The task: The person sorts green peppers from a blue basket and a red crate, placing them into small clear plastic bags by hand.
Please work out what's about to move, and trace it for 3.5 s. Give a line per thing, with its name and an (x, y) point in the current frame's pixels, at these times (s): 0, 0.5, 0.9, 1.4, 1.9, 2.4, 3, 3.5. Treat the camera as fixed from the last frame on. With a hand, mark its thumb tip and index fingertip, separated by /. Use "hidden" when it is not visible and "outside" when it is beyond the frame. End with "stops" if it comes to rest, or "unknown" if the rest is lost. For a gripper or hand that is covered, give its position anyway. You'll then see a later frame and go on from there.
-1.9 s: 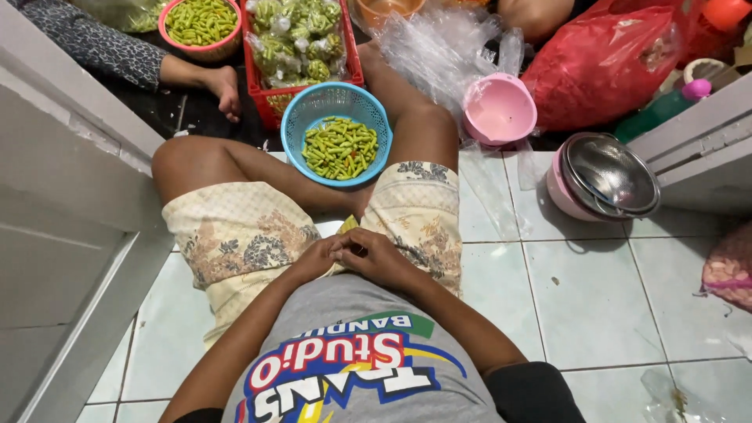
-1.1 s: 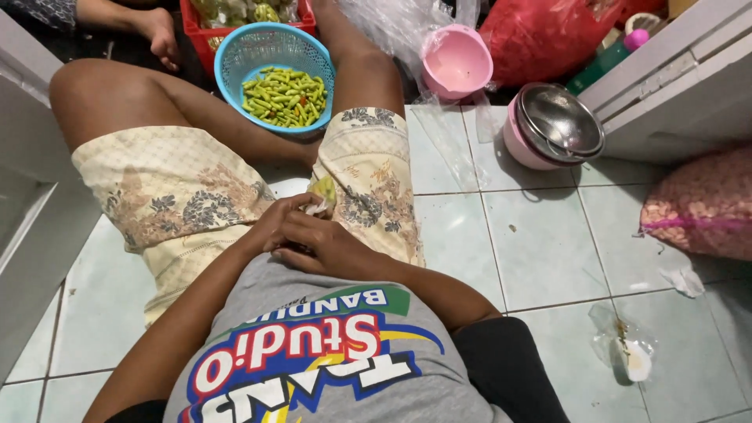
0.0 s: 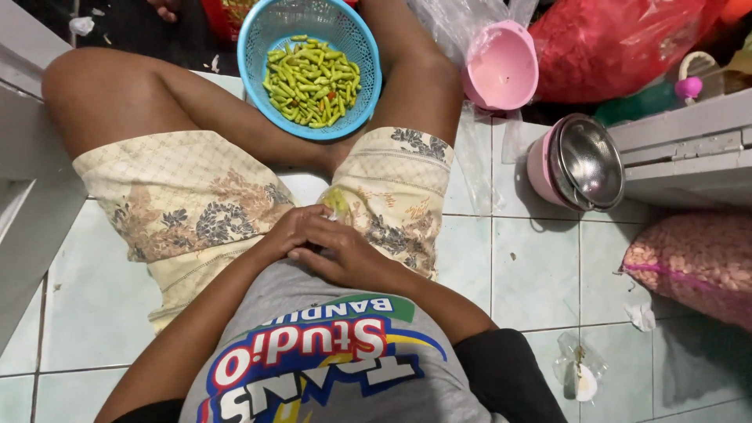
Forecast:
small clear plastic pepper bag: (337, 203) (290, 172) (298, 148) (311, 110) (324, 90) (319, 108) (293, 31) outside
left hand: (319, 236)/(333, 218) (295, 198)/(287, 213) (262, 145)/(267, 160) (292, 135)/(297, 144) (300, 113)/(311, 123) (302, 132)/(313, 138) (315, 178)/(325, 182) (322, 190)/(329, 196)
right hand: (291, 255)/(287, 247) (293, 178)/(289, 147) (320, 159)/(315, 134) (328, 97)/(327, 103) (354, 81)/(344, 84) (328, 92)/(330, 89) (305, 44)/(312, 34) outside

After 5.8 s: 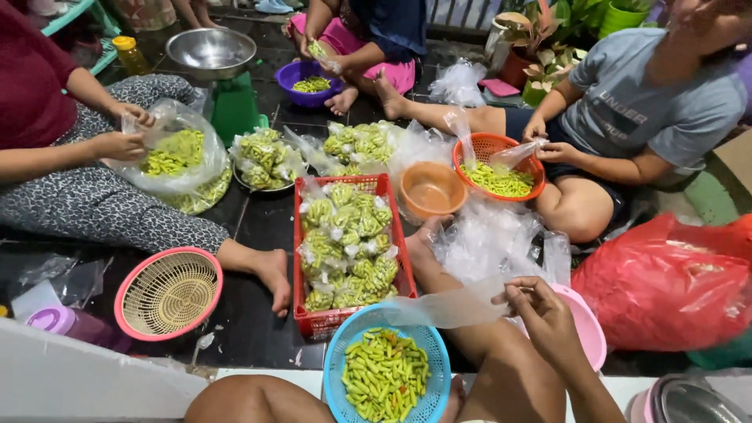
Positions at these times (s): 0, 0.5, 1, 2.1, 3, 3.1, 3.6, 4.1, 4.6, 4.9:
small clear plastic pepper bag: (452, 307) (438, 329) (450, 304) (492, 242) hidden hidden hidden hidden hidden hidden
long clear plastic pepper bag: hidden hidden hidden hidden (376, 289) (374, 286) (358, 312) (370, 365) (375, 361) (360, 354)
right hand: (515, 292)/(508, 287) (496, 298)/(490, 294) (515, 296)/(514, 290) (566, 259)/(561, 256) (394, 266)/(386, 261) (389, 270)/(385, 265) (390, 361)/(393, 357) (384, 331)/(390, 319) (388, 325)/(390, 326) (374, 344)/(377, 342)

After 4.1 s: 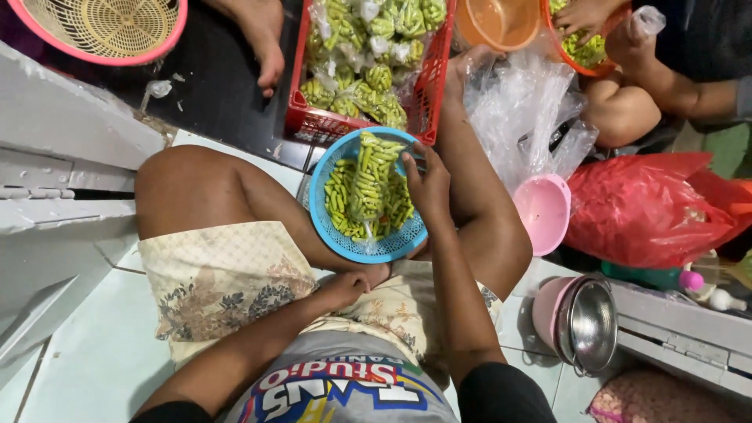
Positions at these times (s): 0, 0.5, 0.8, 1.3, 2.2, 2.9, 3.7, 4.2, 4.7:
long clear plastic pepper bag: (372, 182) (374, 178) (383, 176) (407, 202) (560, 155) hidden hidden hidden hidden
small clear bag of green and orange peppers: hidden hidden hidden hidden hidden hidden (420, 91) (410, 284) (368, 304)
left hand: (363, 279)/(365, 291) (369, 285)/(365, 293) (369, 282)/(369, 288) (368, 286)/(366, 292) (364, 286)/(360, 290) (366, 284)/(361, 289) (374, 282)/(369, 286) (357, 278)/(361, 282) (361, 312)/(365, 284)
right hand: (405, 156)/(413, 145) (405, 150)/(404, 150) (409, 175)/(410, 173) (441, 215)/(443, 213) (650, 140)/(646, 145) (412, 65)/(412, 54) (445, 93)/(450, 80) (419, 298)/(410, 279) (391, 324)/(377, 303)

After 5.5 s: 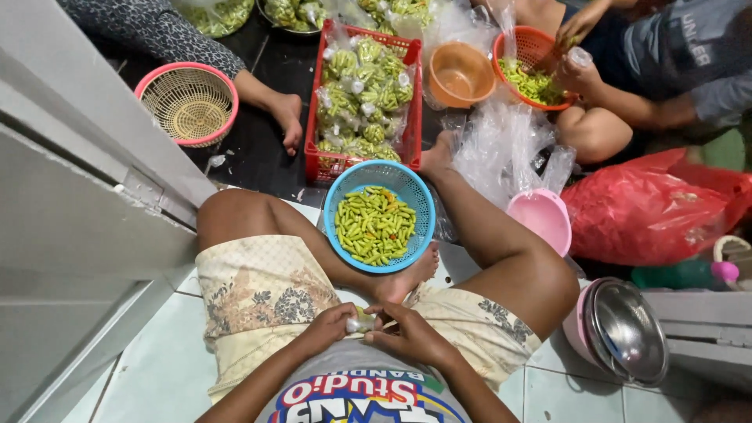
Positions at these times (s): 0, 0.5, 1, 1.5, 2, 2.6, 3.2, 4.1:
small clear bag of green and orange peppers: (361, 320) (362, 308) (360, 272) (354, 272) (346, 267) (371, 279) (387, 258) (396, 202)
left hand: (353, 320)/(357, 326) (353, 307)/(354, 319) (354, 306)/(358, 270) (356, 290)/(362, 289) (350, 283)/(354, 297) (351, 258)/(374, 261) (365, 243)/(385, 241) (367, 251)/(384, 243)
right hand: (373, 340)/(367, 319) (373, 314)/(373, 316) (367, 284)/(374, 283) (378, 269)/(379, 269) (398, 230)/(395, 224) (385, 295)/(384, 280) (403, 270)/(411, 262) (419, 200)/(423, 199)

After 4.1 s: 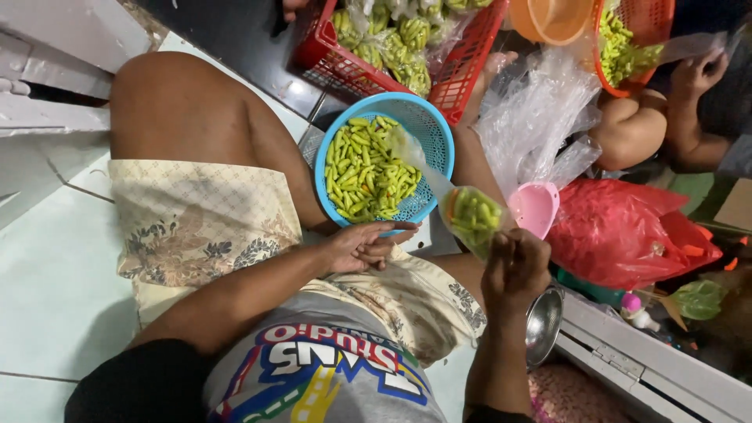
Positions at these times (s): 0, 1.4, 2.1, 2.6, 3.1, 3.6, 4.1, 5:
small clear bag of green and orange peppers: (472, 216) (535, 198) hidden hidden hidden hidden hidden hidden
left hand: (390, 226)/(415, 226) (374, 266)/(404, 240) (379, 260)/(399, 240) (394, 258)/(410, 242) (384, 239)/(390, 245) (386, 256)/(415, 226) (382, 253)/(393, 251) (371, 267)/(382, 275)
right hand: (504, 234)/(512, 237) (616, 213)/(628, 206) (499, 72)/(491, 41) (515, 76)/(502, 35) (523, 66)/(499, 19) (510, 64)/(512, 39) (502, 55)/(518, 41) (390, 33)/(385, 40)

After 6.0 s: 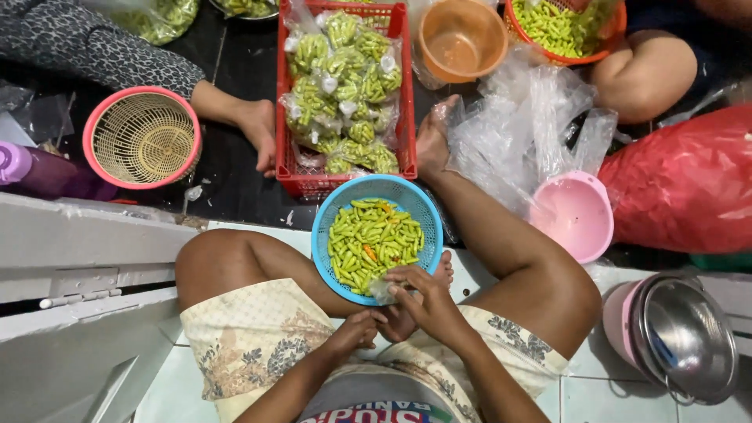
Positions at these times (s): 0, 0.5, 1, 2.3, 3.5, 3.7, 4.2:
small clear plastic pepper bag: (383, 290) (393, 271) (393, 271) (387, 266) (386, 271) (385, 286) (369, 268)
right hand: (394, 293)/(387, 279) (406, 369)/(387, 364) (407, 250)/(404, 230) (404, 265)/(395, 256) (397, 280)/(401, 289) (402, 301)/(406, 302) (365, 272)/(380, 226)

